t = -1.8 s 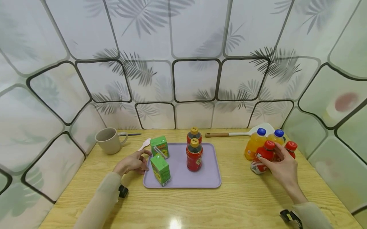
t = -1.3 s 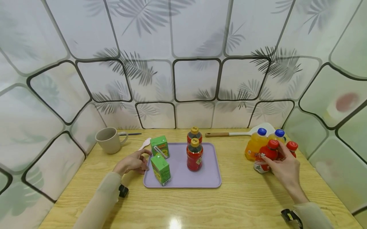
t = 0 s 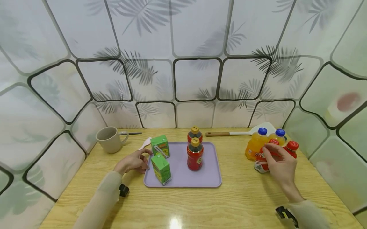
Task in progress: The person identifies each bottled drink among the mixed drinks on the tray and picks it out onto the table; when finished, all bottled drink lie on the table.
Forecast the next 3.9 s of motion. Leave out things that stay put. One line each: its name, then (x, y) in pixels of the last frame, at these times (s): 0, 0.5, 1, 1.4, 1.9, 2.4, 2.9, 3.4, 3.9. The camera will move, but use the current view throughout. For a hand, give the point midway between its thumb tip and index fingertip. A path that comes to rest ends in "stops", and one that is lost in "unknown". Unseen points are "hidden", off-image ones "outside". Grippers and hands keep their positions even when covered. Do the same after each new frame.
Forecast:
red-label tea bottle with yellow cap: (195, 155) (195, 155) (195, 155) (195, 155) (195, 155) (195, 156) (195, 156) (197, 155) (204, 154)
right hand: (263, 147) (235, 150) (221, 150) (209, 149) (199, 147) (194, 147) (194, 147) (196, 147) (203, 145)

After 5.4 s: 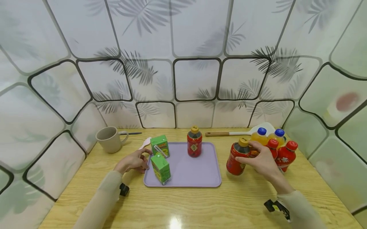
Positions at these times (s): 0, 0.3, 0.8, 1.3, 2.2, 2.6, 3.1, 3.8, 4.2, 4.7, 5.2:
red-label tea bottle with yellow cap: (239, 158) (244, 158) (252, 162) (261, 166) (281, 172) (290, 175) (295, 174) stops
right hand: (240, 149) (245, 150) (253, 153) (264, 158) (287, 165) (295, 167) (298, 167) (297, 168) (297, 164) (300, 149) (283, 142)

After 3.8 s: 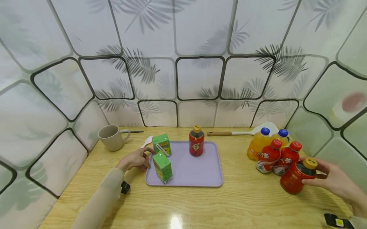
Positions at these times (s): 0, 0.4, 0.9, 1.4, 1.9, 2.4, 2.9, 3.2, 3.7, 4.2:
right hand: (300, 169) (301, 165) (304, 150) (286, 143) (260, 145) (231, 152) (215, 153) (211, 151) (206, 148) (204, 140)

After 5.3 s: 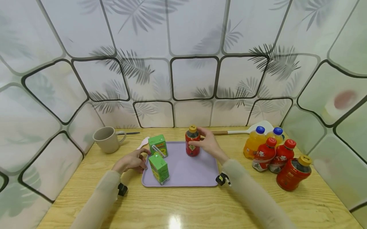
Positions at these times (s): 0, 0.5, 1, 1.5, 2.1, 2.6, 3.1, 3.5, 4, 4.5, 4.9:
red-label tea bottle with yellow cap: (193, 142) (194, 143) (198, 145) (204, 146) (217, 151) (228, 153) (239, 157) (247, 161) (255, 165) (260, 168) (265, 170)
right hand: (192, 134) (193, 135) (198, 137) (205, 138) (217, 141) (230, 144) (241, 149) (248, 153) (257, 156) (261, 159) (265, 161)

